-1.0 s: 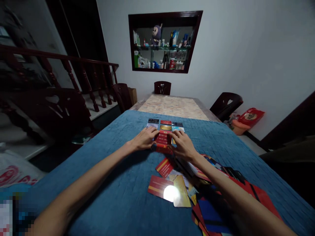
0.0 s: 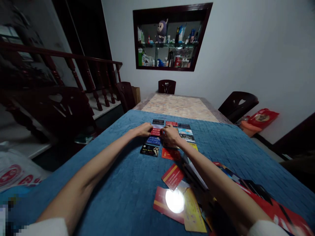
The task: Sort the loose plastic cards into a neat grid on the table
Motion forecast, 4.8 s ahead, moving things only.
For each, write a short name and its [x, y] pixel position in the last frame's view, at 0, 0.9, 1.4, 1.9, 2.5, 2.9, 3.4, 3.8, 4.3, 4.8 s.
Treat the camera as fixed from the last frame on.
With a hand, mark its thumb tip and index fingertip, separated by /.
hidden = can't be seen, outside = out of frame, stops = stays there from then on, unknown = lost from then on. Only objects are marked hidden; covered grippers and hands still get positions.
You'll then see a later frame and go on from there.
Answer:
left hand: [150, 134]/[151, 133] [149, 134]/[150, 135] [150, 135]/[149, 135] [150, 134]/[149, 135] [150, 133]/[151, 134] [152, 130]/[152, 131] [163, 144]/[168, 145] [185, 171]/[192, 169] [187, 176]/[195, 174] [187, 177]/[193, 175]

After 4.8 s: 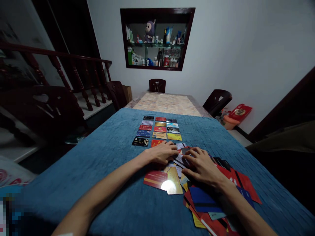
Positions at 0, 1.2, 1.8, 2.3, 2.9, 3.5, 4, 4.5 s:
lavender card: [180, 154] [183, 154] [183, 152] [183, 151] [181, 149] [182, 149] [182, 148] [176, 145]
left hand: [172, 160]/[176, 158] [175, 152]/[177, 155] [171, 151]/[180, 149] [172, 150]/[178, 147] [172, 149]/[178, 146] [171, 148]/[177, 144] [172, 151]/[178, 143] [167, 148]/[173, 139]
right hand: [182, 169]/[181, 159] [191, 157]/[186, 156] [192, 155]/[185, 149] [190, 155]/[185, 147] [190, 154]/[185, 146] [190, 153]/[187, 144] [188, 153]/[188, 144] [182, 150]/[181, 141]

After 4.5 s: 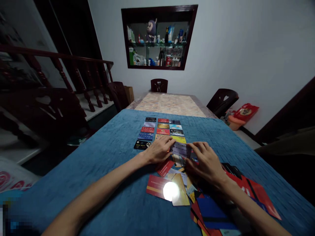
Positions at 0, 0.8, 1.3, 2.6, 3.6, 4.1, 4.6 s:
lavender card: [181, 149] [156, 129] [150, 124] stops
left hand: [171, 152]/[177, 143] [151, 134]/[154, 127] [146, 127]/[148, 124] [145, 126]/[145, 127] [143, 126]/[146, 127] [143, 124]/[145, 125] [145, 126]/[146, 129]
right hand: [187, 156]/[186, 145] [164, 134]/[161, 126] [158, 127]/[156, 125] [155, 127]/[154, 126] [155, 126]/[153, 126] [159, 125]/[157, 124] [164, 129]/[163, 131]

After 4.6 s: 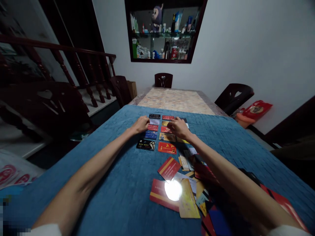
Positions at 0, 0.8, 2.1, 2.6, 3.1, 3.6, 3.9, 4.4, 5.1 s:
red card with gold stripe: [169, 169] [169, 169] [169, 168] [171, 158] stops
left hand: [148, 124]/[149, 126] [163, 152]/[165, 155] [171, 174]/[168, 170] [166, 161]/[167, 167] [164, 157]/[165, 163] [164, 159]/[167, 162] [165, 159]/[169, 160] [169, 161]/[175, 160] [163, 158]/[169, 156]
right hand: [170, 127]/[168, 129] [178, 155]/[176, 157] [177, 166]/[167, 163] [180, 159]/[171, 157] [181, 159]/[173, 155] [180, 159]/[175, 157] [181, 158]/[175, 156] [179, 159]/[172, 157] [180, 160]/[177, 160]

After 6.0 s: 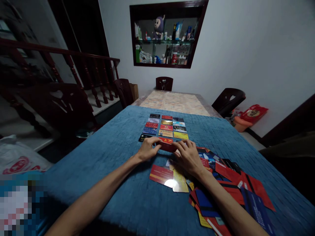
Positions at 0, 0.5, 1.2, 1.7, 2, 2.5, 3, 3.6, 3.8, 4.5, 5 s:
red card with gold stripe: [168, 147] [169, 146] [170, 144] [172, 142] [172, 140] [170, 129] [168, 121] [167, 116] stops
left hand: [160, 145]/[163, 144] [161, 144]/[164, 142] [162, 145]/[166, 138] [164, 146]/[169, 135] [164, 145]/[169, 134] [163, 134]/[166, 127] [164, 124]/[166, 119] [163, 118]/[163, 116] [163, 118]/[163, 117] stops
right hand: [175, 150]/[171, 144] [174, 150]/[172, 141] [178, 148]/[173, 140] [179, 147]/[176, 138] [178, 146]/[175, 136] [175, 135]/[173, 126] [173, 125]/[172, 120] [172, 119]/[171, 117] stops

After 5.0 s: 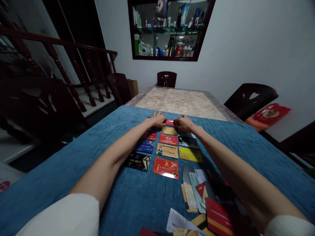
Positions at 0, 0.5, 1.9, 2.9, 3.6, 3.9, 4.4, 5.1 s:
red card with gold stripe: [169, 123] [170, 122] [171, 129] stops
gold card: outside outside outside outside [183, 218] [179, 214] [176, 212] [173, 214]
red card with gold stripe: [148, 233] [148, 233] [148, 233] [148, 233] outside outside outside outside
left hand: [164, 125]/[164, 125] [164, 123]/[165, 122] [162, 166]/[167, 166] [190, 235]/[177, 214] [174, 222]/[168, 221] outside [173, 234]/[164, 220] [171, 228]/[164, 217]
right hand: [175, 126]/[174, 125] [175, 125]/[174, 122] [187, 169]/[186, 171] [192, 234]/[186, 226] [191, 235]/[182, 216] [186, 232]/[189, 219] [189, 217]/[187, 208] outside/[176, 222]

